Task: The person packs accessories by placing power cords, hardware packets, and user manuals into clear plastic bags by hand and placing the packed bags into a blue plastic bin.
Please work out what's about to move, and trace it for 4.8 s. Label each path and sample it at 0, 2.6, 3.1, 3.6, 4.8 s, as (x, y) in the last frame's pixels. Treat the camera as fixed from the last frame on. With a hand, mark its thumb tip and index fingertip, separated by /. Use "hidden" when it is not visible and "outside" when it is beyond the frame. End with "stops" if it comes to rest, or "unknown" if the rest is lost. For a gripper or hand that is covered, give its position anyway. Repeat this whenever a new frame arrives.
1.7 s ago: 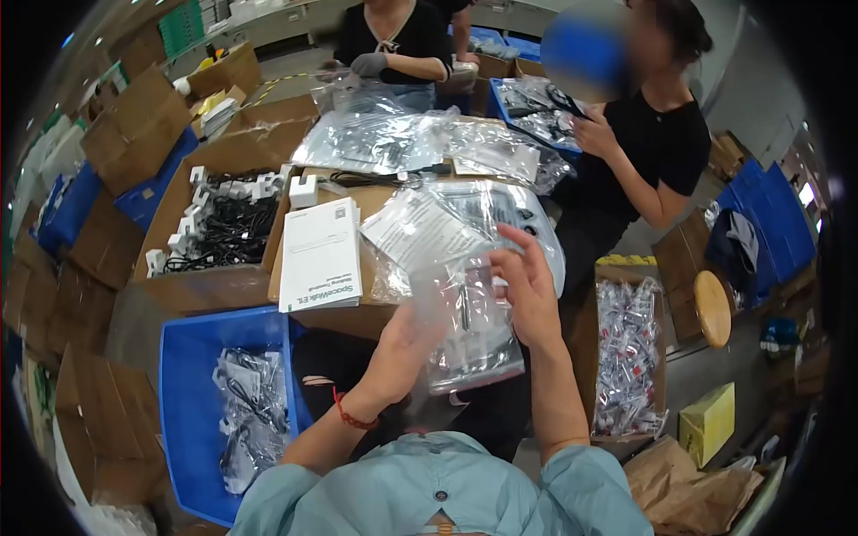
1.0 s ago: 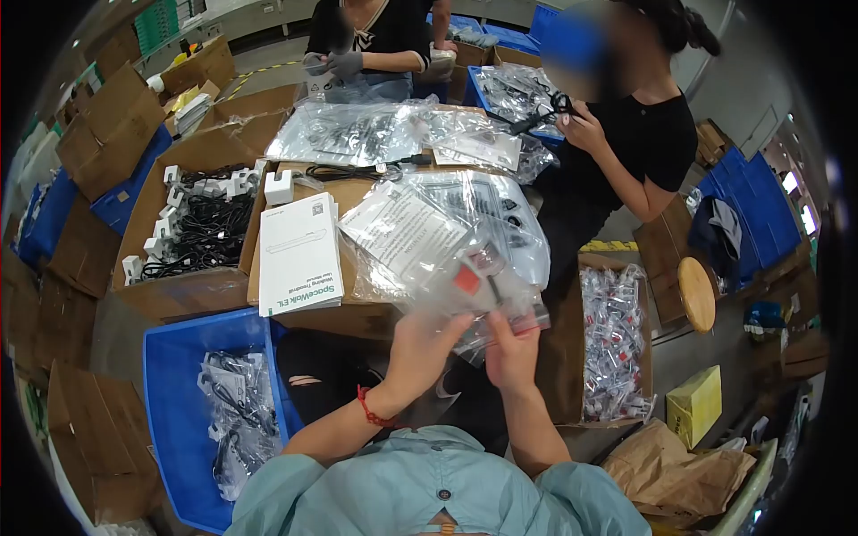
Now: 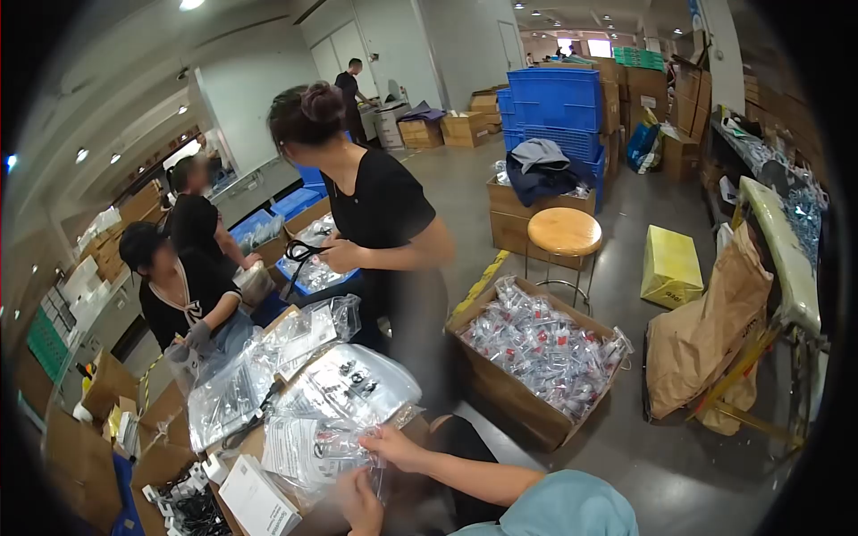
small hardware packet with red part: (346, 446) hidden hidden (323, 455) (288, 473)
clear plastic bag with manual inside: (311, 456) hidden hidden (286, 453) (289, 489)

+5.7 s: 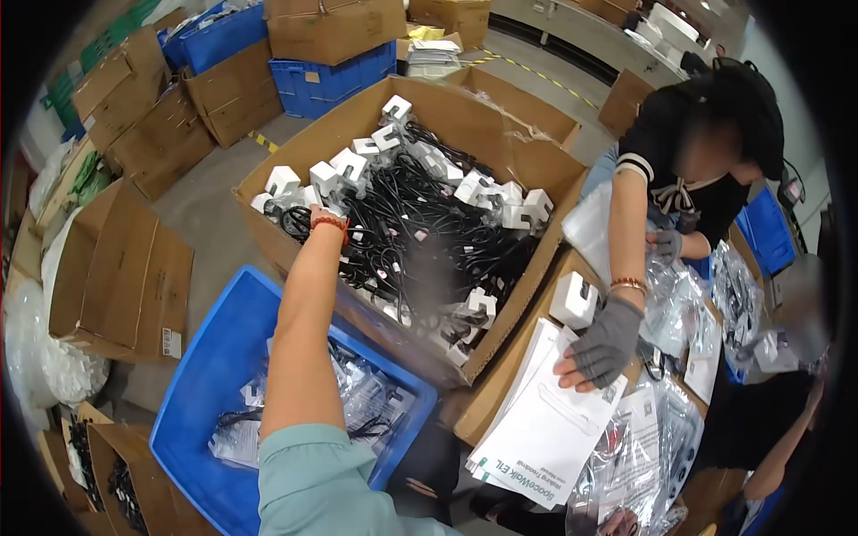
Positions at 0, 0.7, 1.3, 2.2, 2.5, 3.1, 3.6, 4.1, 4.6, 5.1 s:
clear plastic bag with manual inside: (625, 453) (630, 493) hidden hidden hidden hidden hidden hidden outside hidden
black power cord with white plug cover: (306, 217) (323, 89) hidden hidden hidden hidden outside outside outside outside
left hand: (337, 228)/(338, 223) (384, 144)/(377, 145) unknown
right hand: (608, 514)/(620, 509) outside unknown

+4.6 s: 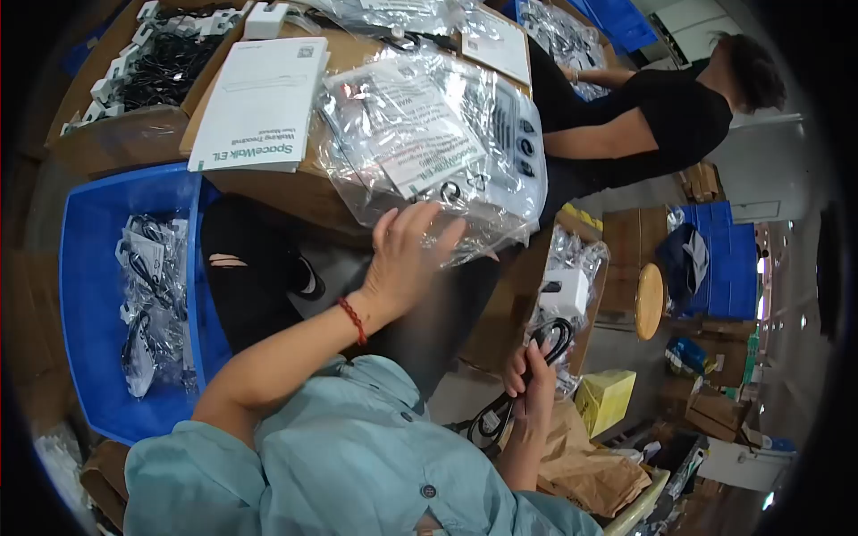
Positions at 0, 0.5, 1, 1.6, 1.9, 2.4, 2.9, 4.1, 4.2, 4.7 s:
clear plastic bag with manual inside: (413, 150) (414, 104) (433, 129) (394, 143) (420, 119) (224, 299) (109, 350) (151, 273) stops
black power cord with white plug cover: (543, 348) (489, 280) (433, 147) (404, 132) (439, 95) (47, 253) (58, 381) hidden hidden hidden
clear plastic bag with warning print: hidden hidden hidden hidden hidden hidden hidden (454, 120) (454, 120) (475, 125)
left hand: (434, 247)/(452, 222) (464, 237)/(482, 218) (436, 258)/(459, 244) (365, 265)/(357, 265) (348, 147)/(351, 139) unknown
right hand: (533, 346)/(530, 352) (476, 270)/(479, 287) (451, 98)/(428, 93) (422, 102)/(409, 107) (509, 206)/(528, 153) (733, 95)/outside (80, 336)/(75, 325) (519, 167)/(531, 161) (525, 161)/(537, 160) (518, 158)/(521, 153)

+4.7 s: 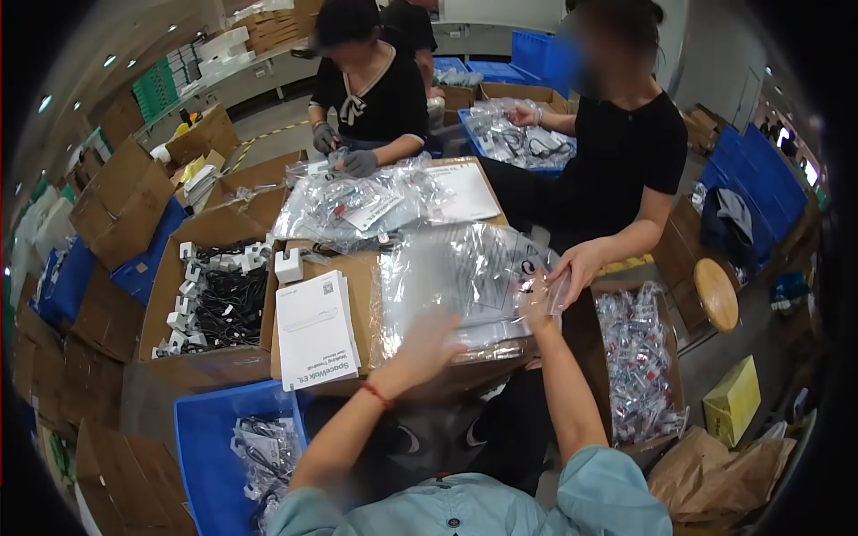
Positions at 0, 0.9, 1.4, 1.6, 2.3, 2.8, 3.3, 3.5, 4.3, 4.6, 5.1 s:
clear plastic bag with warning print: (469, 281) (457, 288) (452, 299) (449, 298) (440, 306) (442, 313) (431, 302) (462, 294) (438, 286) (421, 263) (446, 294)
left hand: (454, 349)/(454, 315) (449, 335)/(455, 326) (490, 370)/(490, 349) (487, 370)/(487, 347) (482, 367)/(484, 352) (464, 361)/(474, 360) (455, 353)/(457, 348) (395, 316)/(396, 315) (380, 312)/(382, 299) (437, 343)/(431, 318) (286, 377)/(275, 369)
right hand: (518, 283)/(518, 276) (559, 288)/(548, 288) (528, 327)/(523, 326) (536, 321)/(530, 323) (478, 372)/(482, 372) (478, 362)/(483, 374) (462, 347)/(468, 352) (479, 335)/(483, 342) (447, 308)/(456, 260) (440, 313)/(487, 261) (373, 385)/(367, 373)

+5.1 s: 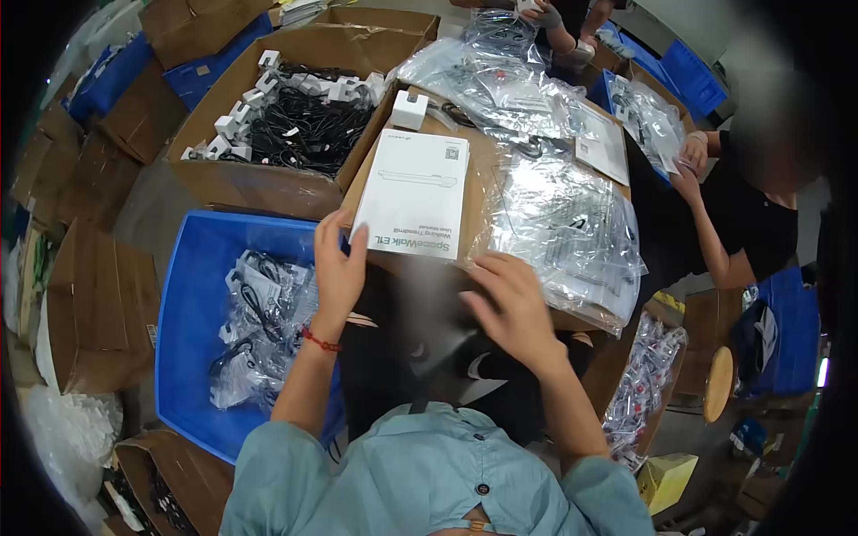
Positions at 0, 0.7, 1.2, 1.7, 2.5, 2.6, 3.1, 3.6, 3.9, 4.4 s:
clear plastic bag with warning print: (556, 228) (556, 228) (556, 228) (556, 228) (569, 226) (559, 222) (555, 240) (558, 261) (563, 268) (576, 279)
white user manual: (413, 194) (413, 194) (413, 191) (409, 216) (588, 347) (566, 358) (572, 270) (575, 242) (576, 243) (586, 245)
left hand: (368, 231)/(355, 216) (367, 269)/(377, 264) (365, 274)/(376, 268) (351, 266)/(379, 267) (563, 263)/(573, 236) (555, 249)/(571, 228) (588, 310)/(602, 299) (570, 332)/(573, 320) (560, 343)/(564, 326) (572, 339)/(575, 328)
right hand: (486, 288)/(490, 272) (431, 257)/(433, 253) (432, 254)/(434, 252) (455, 278)/(453, 266) (605, 398)/(608, 377) (599, 395)/(599, 377) (599, 318)/(590, 306) (630, 359)/(617, 354) (602, 418)/(605, 417) (598, 413)/(612, 420)

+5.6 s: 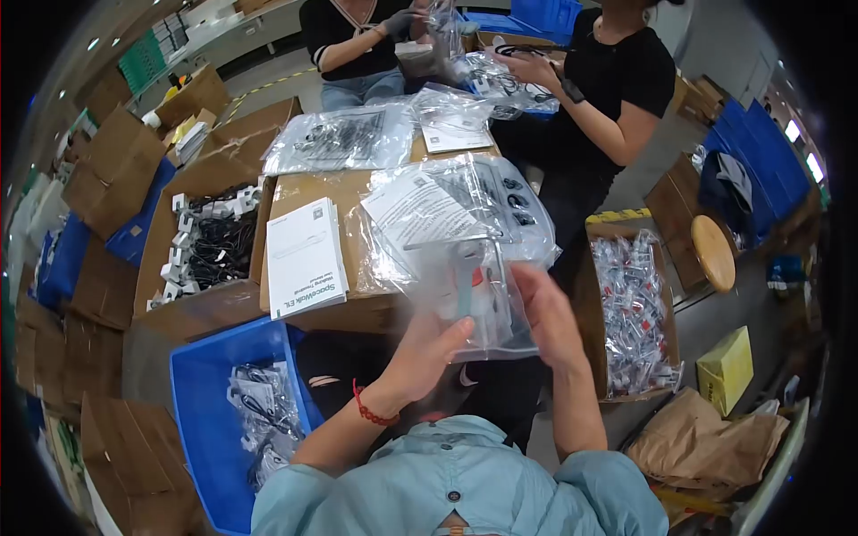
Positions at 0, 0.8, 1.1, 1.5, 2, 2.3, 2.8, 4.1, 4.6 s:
clear plastic bag with warning print: (422, 228) (431, 241) (419, 237) (405, 253) (435, 237) (442, 234) (464, 237) (417, 242) (457, 234)
white user manual: (418, 221) (418, 225) (405, 220) (396, 238) (424, 221) (430, 220) (451, 221) (406, 226) (450, 228)
small hardware packet with red part: (469, 297) (518, 338) (466, 261) (409, 244) (411, 231) (430, 231) (444, 235) hidden hidden
black power cord with white plug cover: hidden hidden hidden hidden hidden hidden (248, 276) (182, 207) (552, 282)
left hand: (471, 322)/(469, 283) (469, 314)/(468, 297) (470, 310)/(479, 295) (417, 312)/(416, 294) (191, 288)/(189, 285) (213, 300)/(213, 280) (244, 286)/(250, 262) (188, 216)/(191, 208) (548, 322)/(551, 292)
right hand: (521, 300)/(512, 269) (537, 349)/(531, 350) (475, 275)/(474, 277) (389, 230)/(396, 235) (419, 232)/(427, 234) (445, 236)/(450, 229) (458, 248)/(462, 239) (451, 276)/(452, 257) (530, 372)/(554, 300)

